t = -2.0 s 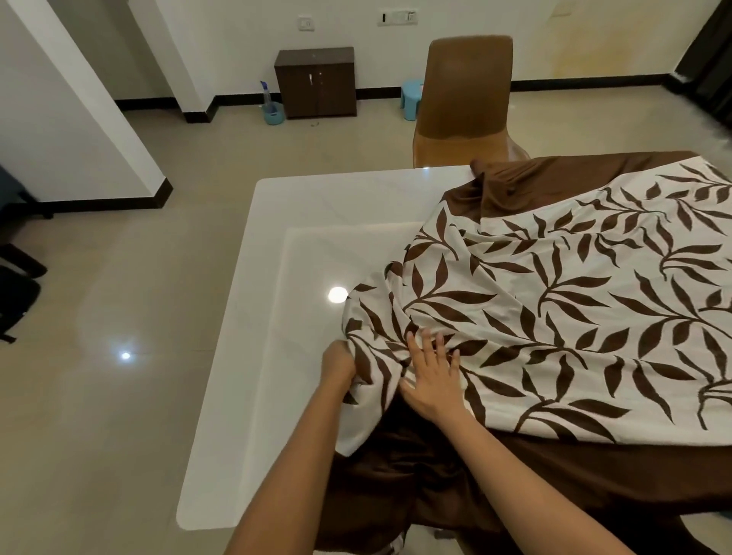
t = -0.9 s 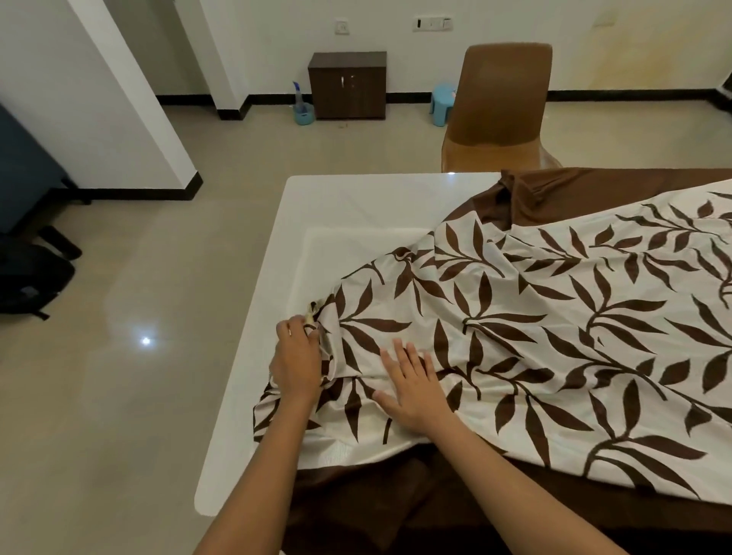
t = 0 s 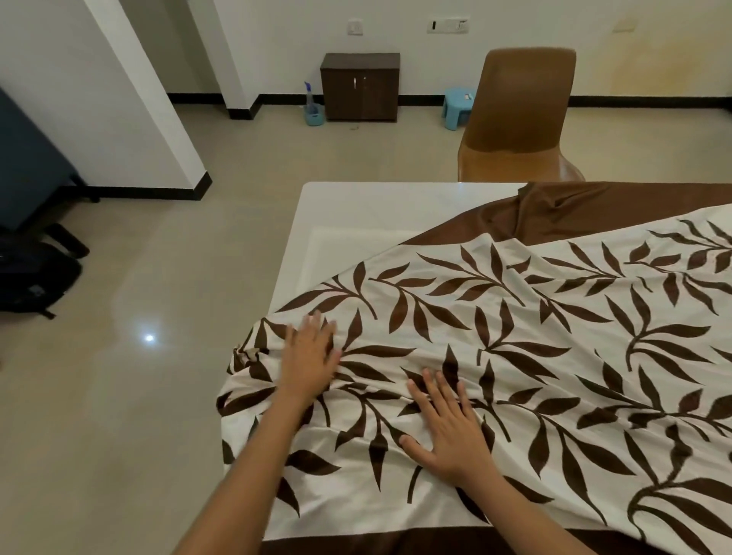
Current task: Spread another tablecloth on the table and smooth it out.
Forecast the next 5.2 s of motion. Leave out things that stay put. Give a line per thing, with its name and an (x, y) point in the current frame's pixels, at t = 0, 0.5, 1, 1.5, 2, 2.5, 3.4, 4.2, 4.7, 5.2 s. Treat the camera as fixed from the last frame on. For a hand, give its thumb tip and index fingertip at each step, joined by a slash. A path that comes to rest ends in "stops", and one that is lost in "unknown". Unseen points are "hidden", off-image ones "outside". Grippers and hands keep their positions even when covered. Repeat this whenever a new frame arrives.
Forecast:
brown and white leaf-patterned tablecloth: (549, 372) (549, 366) (534, 348) (517, 338) (503, 341) (541, 333) (511, 322) (484, 308) (459, 279) (453, 268)
left hand: (338, 347)/(330, 321) (349, 359)/(340, 332) (344, 333)/(335, 326) (333, 319)/(335, 317) (351, 306)/(344, 322) (326, 232)/(330, 242) (335, 272)/(332, 281) (309, 266)/(315, 252) (309, 230)/(313, 219) (322, 204)/(327, 193)
right hand: (399, 432)/(413, 378) (401, 430)/(413, 378) (388, 372)/(402, 364) (355, 321)/(386, 328) (372, 301)/(373, 295) (341, 350)/(385, 332) (350, 300)/(383, 290) (324, 300)/(359, 288) (319, 275)/(354, 263) (317, 281)/(354, 275)

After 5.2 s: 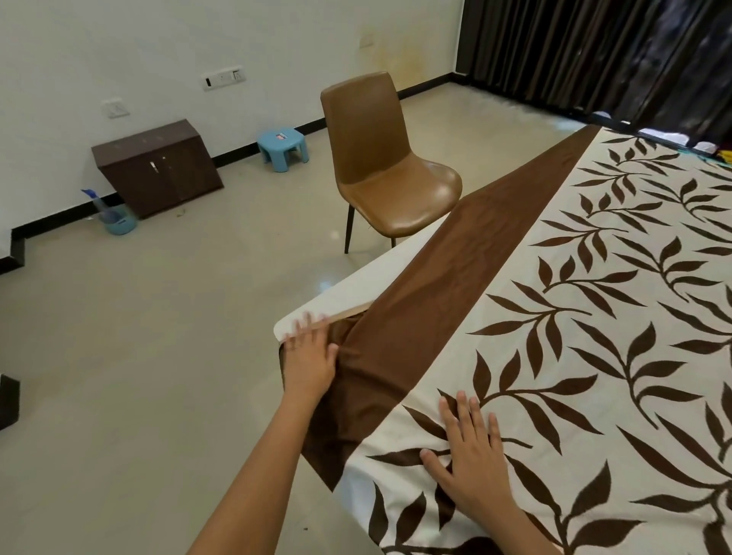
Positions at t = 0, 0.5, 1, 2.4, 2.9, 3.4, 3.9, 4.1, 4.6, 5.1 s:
brown and white leaf-patterned tablecloth: (583, 332) (586, 308) (566, 278) (506, 314) (531, 323) (562, 348) (602, 338) (621, 340) (641, 335) (634, 331)
left hand: (335, 343)/(320, 323) (335, 328)/(321, 311) (303, 297)/(281, 298) (188, 362)/(173, 352) (271, 341)/(256, 315) (362, 354)/(343, 331) (521, 424)/(495, 372) (536, 435)/(505, 377) (564, 448)/(522, 394) (570, 455)/(534, 391)
right hand: (423, 444)/(445, 400) (408, 444)/(435, 401) (363, 403)/(395, 358) (415, 421)/(452, 389) (454, 428)/(486, 408) (519, 521)/(586, 511) outside outside outside outside

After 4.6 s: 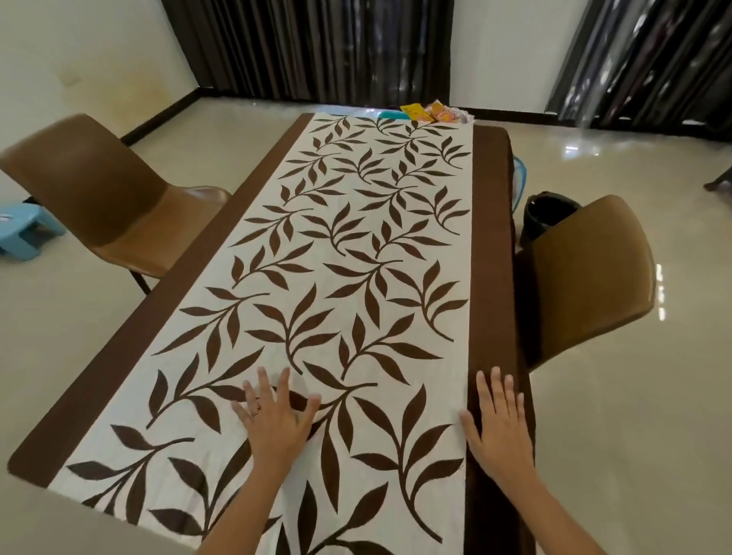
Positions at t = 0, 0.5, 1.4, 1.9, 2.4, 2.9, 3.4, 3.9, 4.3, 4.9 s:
brown and white leaf-patterned tablecloth: (337, 280) (336, 279) (312, 278) (255, 285) (253, 272) (255, 251) (231, 242) (234, 240) (283, 205) (299, 175)
left hand: (321, 396)/(290, 372) (332, 398)/(298, 363) (136, 418)/(93, 407) (89, 416)/(63, 398) (67, 411)/(67, 389) (91, 373)/(93, 349) (84, 312)/(100, 295) (121, 273)/(136, 259) (184, 217)/(197, 203) (238, 182)/(250, 169)
right hand: (462, 407)/(483, 375) (462, 419)/(486, 383) (362, 432)/(385, 393) (221, 414)/(256, 375) (97, 401)/(128, 367) (95, 402)/(130, 371) (126, 304)/(156, 283) (141, 291)/(174, 280) (197, 234)/(225, 222) (215, 215)/(237, 208)

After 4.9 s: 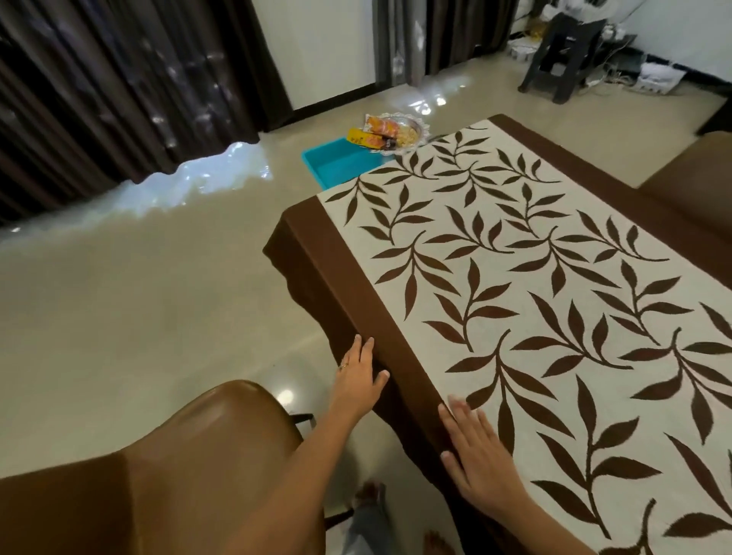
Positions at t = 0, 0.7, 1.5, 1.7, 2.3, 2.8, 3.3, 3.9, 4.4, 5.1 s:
brown and white leaf-patterned tablecloth: (538, 303) (555, 325) (588, 368) (614, 386) (644, 406) (642, 391) (619, 373) (517, 304) (496, 258) (455, 221)
left hand: (386, 368)/(368, 336) (407, 360)/(394, 325) (579, 462)/(569, 401) (607, 477)/(598, 416) (655, 476)/(637, 413) (660, 507)/(651, 445) (501, 398)/(491, 359) (371, 330)/(362, 300) (345, 262)/(335, 244) (322, 216)/(315, 201)
right hand: (441, 446)/(444, 405) (542, 443)/(586, 429) outside outside outside outside (565, 455)/(590, 431) (419, 351)/(442, 327) (392, 309)/(410, 286) (339, 243)/(356, 223)

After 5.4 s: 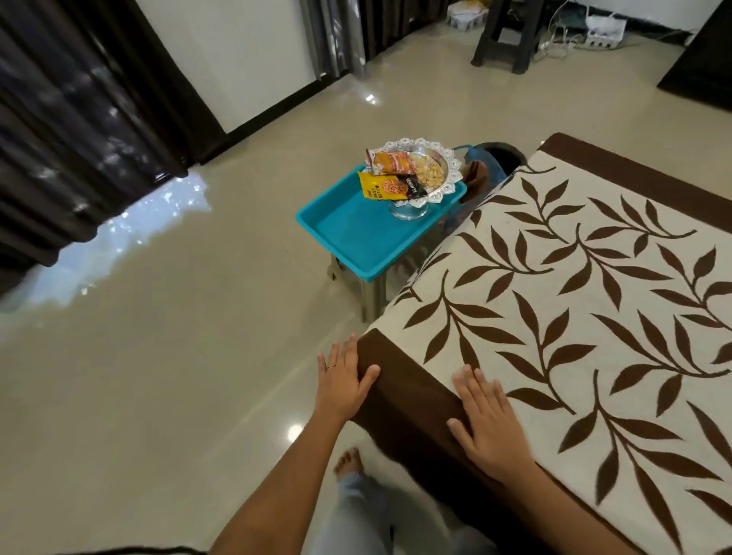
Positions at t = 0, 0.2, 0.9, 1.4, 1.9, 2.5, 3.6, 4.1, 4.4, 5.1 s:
brown and white leaf-patterned tablecloth: (583, 338) (548, 327) (565, 310) (583, 279) (587, 303) (652, 379) outside outside outside outside
left hand: (375, 362)/(354, 335) (363, 343)/(352, 323) (389, 329)/(386, 305) (407, 329)/(417, 283) (448, 277)/(441, 257) (426, 339)/(434, 314) (571, 476)/(571, 432) outside outside outside
right hand: (453, 416)/(461, 377) (425, 379)/(437, 343) (432, 279)/(441, 253) (467, 224)/(484, 206) (370, 321)/(376, 312) (419, 372)/(443, 354) outside/(688, 545) outside outside outside

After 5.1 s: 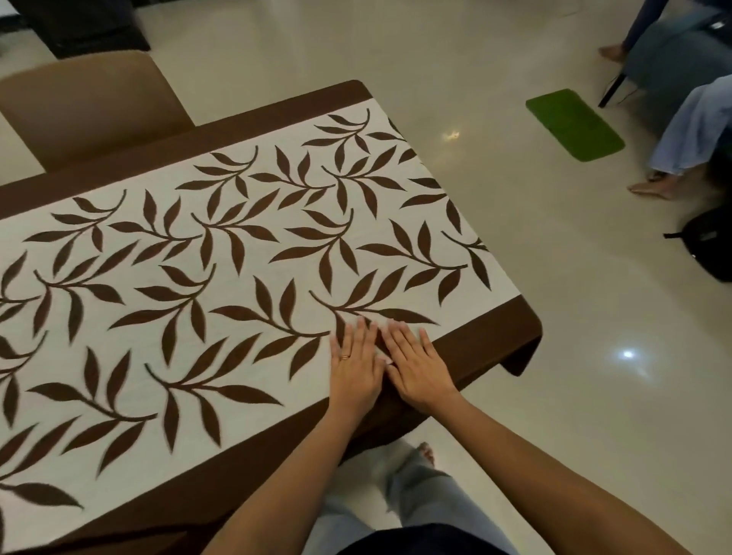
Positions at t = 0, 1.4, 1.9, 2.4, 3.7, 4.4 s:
brown and white leaf-patterned tablecloth: (229, 286) (305, 247) (295, 240) (278, 218) (239, 116) (224, 150)
left hand: (375, 351)/(365, 323) (488, 273)/(456, 270) (491, 275)/(461, 263) (451, 226)/(431, 229) (323, 109)/(321, 130) (278, 107)/(273, 129)
right hand: (394, 359)/(393, 326) (499, 278)/(467, 259) (479, 237)/(442, 223) (428, 172)/(395, 166) (339, 82)/(312, 88) (283, 104)/(270, 118)

